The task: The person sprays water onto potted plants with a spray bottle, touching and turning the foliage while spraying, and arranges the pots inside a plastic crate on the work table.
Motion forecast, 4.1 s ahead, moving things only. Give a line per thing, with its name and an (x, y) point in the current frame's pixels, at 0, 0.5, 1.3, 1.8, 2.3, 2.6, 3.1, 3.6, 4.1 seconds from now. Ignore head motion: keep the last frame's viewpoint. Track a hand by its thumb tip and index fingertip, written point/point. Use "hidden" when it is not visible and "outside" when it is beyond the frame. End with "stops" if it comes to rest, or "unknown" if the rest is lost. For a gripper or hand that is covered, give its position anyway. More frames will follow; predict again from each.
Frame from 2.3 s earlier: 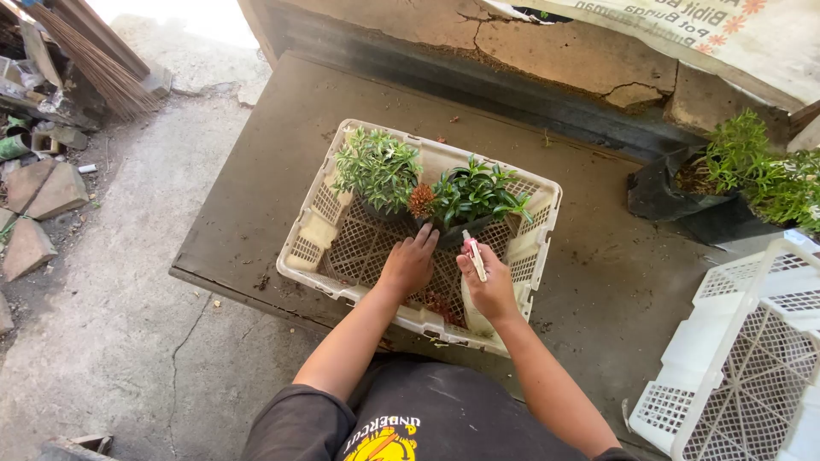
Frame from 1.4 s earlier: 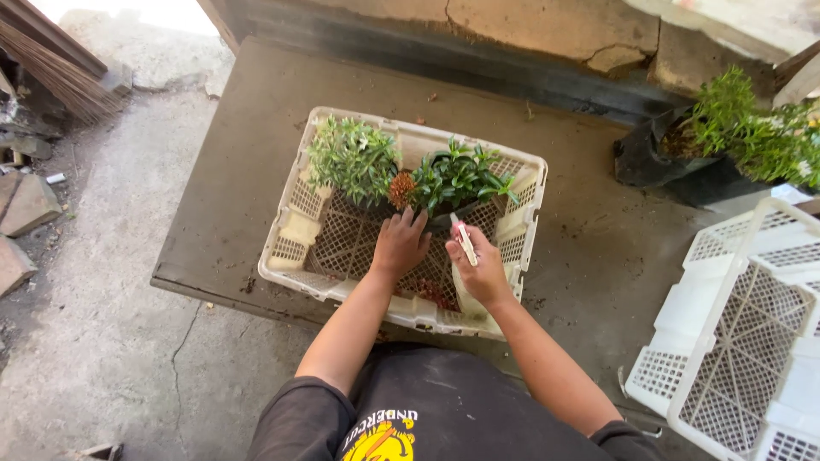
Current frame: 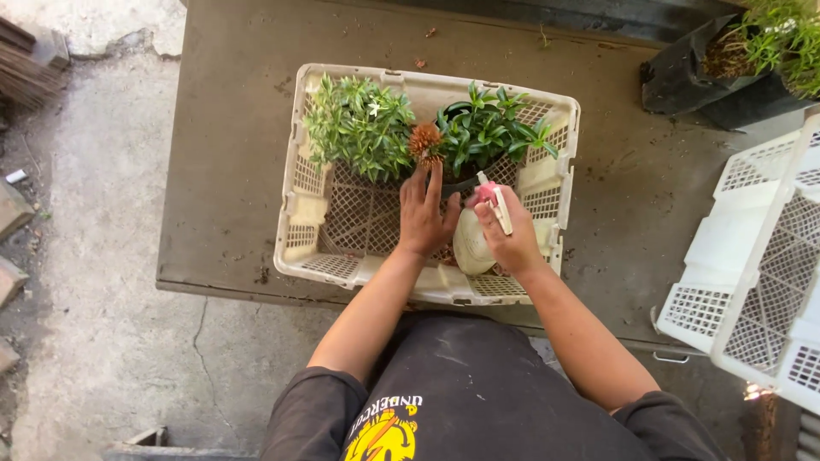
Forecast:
white spray bottle with pink nozzle: (482, 230) (447, 228) (474, 239) (477, 244) (442, 230) (428, 232) (429, 233) (432, 226) (442, 226)
left hand: (455, 197)/(436, 161) (435, 170)/(417, 126) (455, 179)/(453, 155) (463, 189)/(459, 164) (420, 171)/(418, 148) (431, 171)/(431, 139) (426, 178)/(432, 145) (419, 169)/(425, 141) (411, 162)/(412, 129)
right hand: (477, 207)/(474, 200) (438, 221)/(447, 199) (467, 234)/(469, 209) (471, 237)/(471, 211) (448, 219)/(451, 205) (423, 229)/(442, 207) (416, 231)/(434, 228) (411, 230)/(433, 219) (423, 228)/(443, 216)

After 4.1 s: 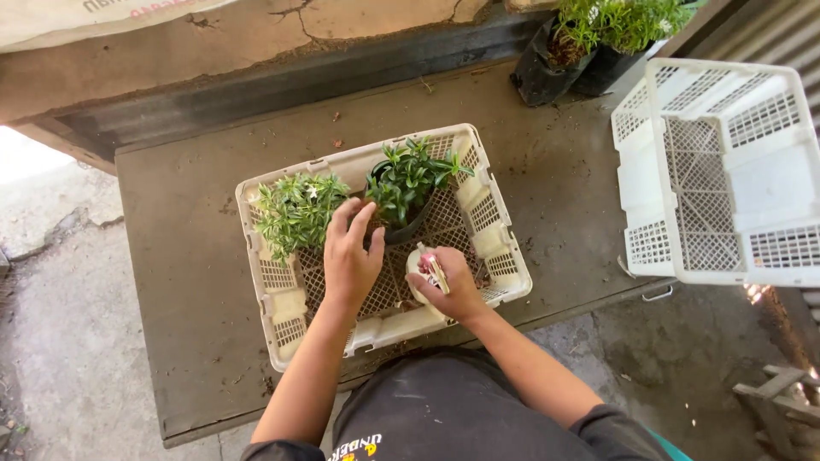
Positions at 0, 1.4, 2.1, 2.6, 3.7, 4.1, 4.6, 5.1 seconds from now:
left hand: (379, 230)/(369, 204) (376, 230)/(372, 201) (397, 232)/(384, 192) (400, 219)/(394, 195) (386, 220)/(388, 204) (380, 218)/(366, 194) (398, 235)/(389, 210) (393, 239)/(378, 206)
right hand: (411, 280)/(423, 263) (412, 270)/(423, 256) (400, 276)/(411, 262) (400, 277)/(408, 255) (417, 272)/(425, 263) (419, 273)/(426, 265) (425, 272)/(428, 270) (436, 262)/(447, 241)

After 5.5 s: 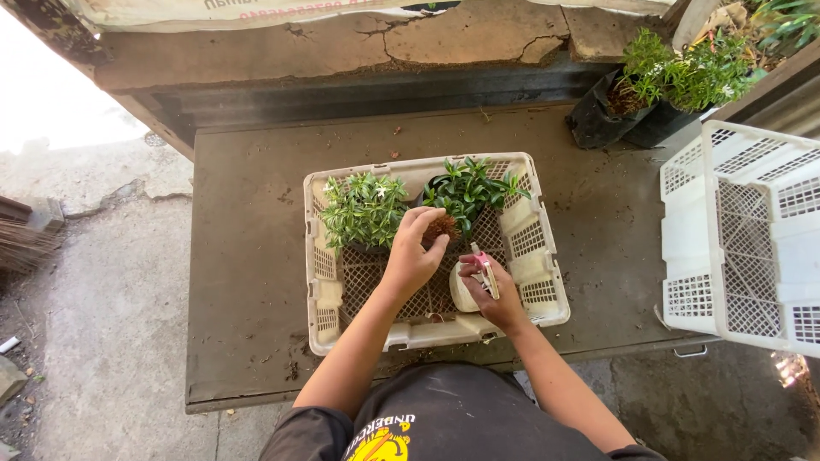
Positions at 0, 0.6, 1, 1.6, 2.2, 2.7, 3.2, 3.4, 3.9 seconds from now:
white spray bottle with pink nozzle: (471, 282) (475, 287) (480, 279) (479, 277) (487, 274) (487, 268) (484, 274) stops
left hand: (446, 238)/(442, 212) (459, 262)/(438, 213) (456, 235)/(441, 212) (453, 227)/(447, 210) (464, 232)/(454, 212) (461, 234)/(451, 206) (461, 228)/(445, 206) (465, 236)/(441, 204) (447, 244)/(419, 215)
right hand: (465, 279)/(465, 264) (465, 287)/(469, 271) (466, 282)/(468, 265) (470, 283)/(471, 259) (477, 274)/(482, 256) (474, 275)/(481, 249) (475, 275)/(476, 259) (472, 270)/(472, 247) (471, 274)/(467, 255)

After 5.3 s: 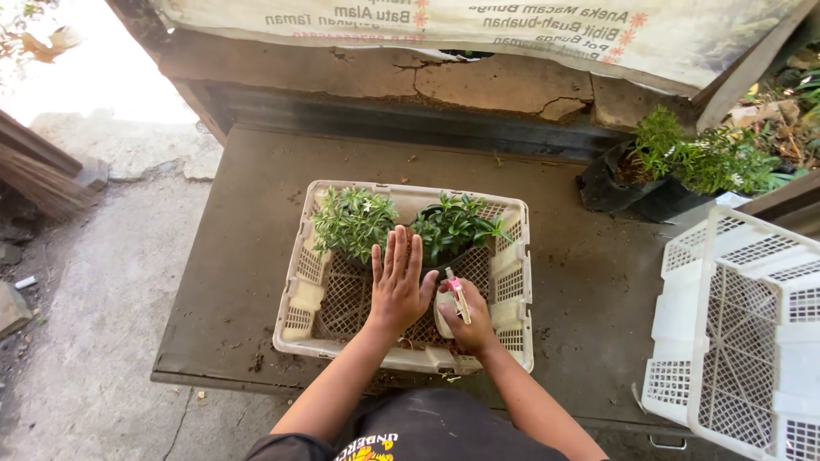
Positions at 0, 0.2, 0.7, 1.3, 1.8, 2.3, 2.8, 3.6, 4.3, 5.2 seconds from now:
white spray bottle with pink nozzle: (450, 305) (452, 306) (452, 305) (451, 308) (446, 304) (432, 300) (424, 294) (431, 301) stops
left hand: (432, 271)/(411, 234) (432, 271)/(411, 233) (429, 265)/(401, 228) (411, 259)/(410, 227) (425, 259)/(421, 231) (419, 251)/(417, 226) (419, 255)/(420, 229) (424, 260)/(426, 231) (421, 264)/(431, 238) (426, 262)/(421, 230)
right hand: (442, 305)/(443, 285) (441, 307)/(444, 294) (442, 306)/(446, 295) (442, 307)/(446, 297) (435, 303)/(440, 284) (421, 297)/(428, 290) (402, 302)/(432, 269) (419, 302)/(426, 293) (430, 300)/(435, 291) (423, 300)/(432, 291)

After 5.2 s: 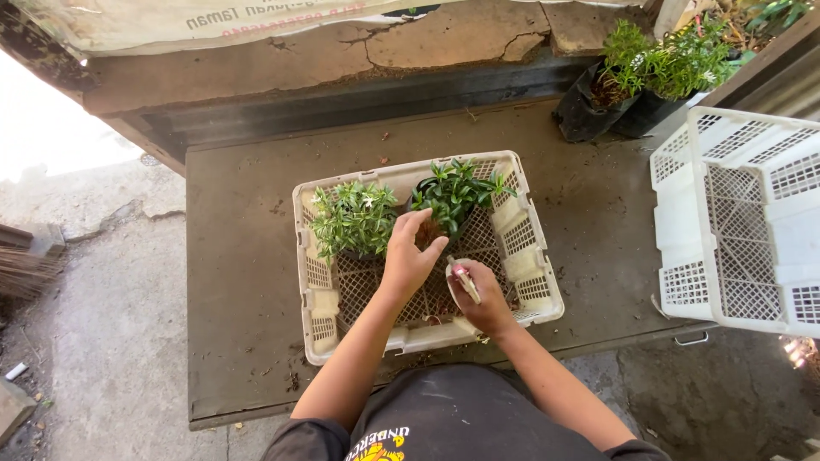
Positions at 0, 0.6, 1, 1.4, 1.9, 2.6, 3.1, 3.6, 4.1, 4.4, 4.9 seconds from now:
white spray bottle with pink nozzle: (461, 283) (481, 283) (499, 278) (507, 270) (506, 275) (505, 276) (509, 275) (468, 281) (428, 278) (423, 272) (424, 269)
left hand: (443, 241)/(429, 211) (449, 236)/(443, 213) (464, 226)/(448, 213) (464, 233)/(445, 206) (473, 229)/(453, 204) (484, 234)/(475, 210) (454, 268)/(436, 244) (468, 305)/(435, 272) (430, 305)/(412, 267) (431, 296)/(411, 261) (431, 290)/(417, 258)
right hand: (450, 279)/(456, 267) (474, 273)/(473, 252) (487, 270)/(485, 253) (492, 260)/(488, 246) (495, 272)/(493, 265) (496, 271)/(495, 261) (502, 269)/(495, 258) (462, 261)/(480, 235) (416, 269)/(440, 237) (417, 268)/(425, 251) (422, 261)/(426, 254)

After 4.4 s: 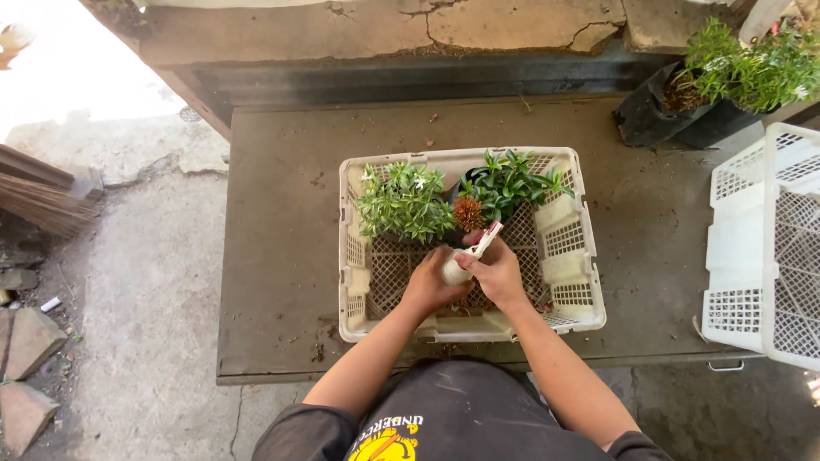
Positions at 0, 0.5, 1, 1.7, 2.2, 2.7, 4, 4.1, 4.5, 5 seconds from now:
white spray bottle with pink nozzle: (464, 261) (465, 259) (464, 259) (463, 260) (463, 258) (465, 258) (543, 270) (538, 270) (547, 262) (549, 256)
left hand: (469, 286)/(452, 249) (470, 280)/(460, 246) (470, 280)/(459, 250) (470, 280)/(460, 245) (469, 278)/(457, 245) (469, 279)/(455, 243) (488, 306)/(475, 268) (494, 299)/(478, 264) (516, 283)/(492, 250) (504, 269)/(486, 231)
right hand: (460, 256)/(468, 241) (464, 251)/(468, 244) (462, 253)/(470, 240) (464, 251)/(468, 240) (466, 249)/(470, 238) (465, 250)/(476, 230) (534, 248)/(532, 229) (526, 252)/(520, 240) (541, 240)/(539, 222) (532, 233)/(527, 211)

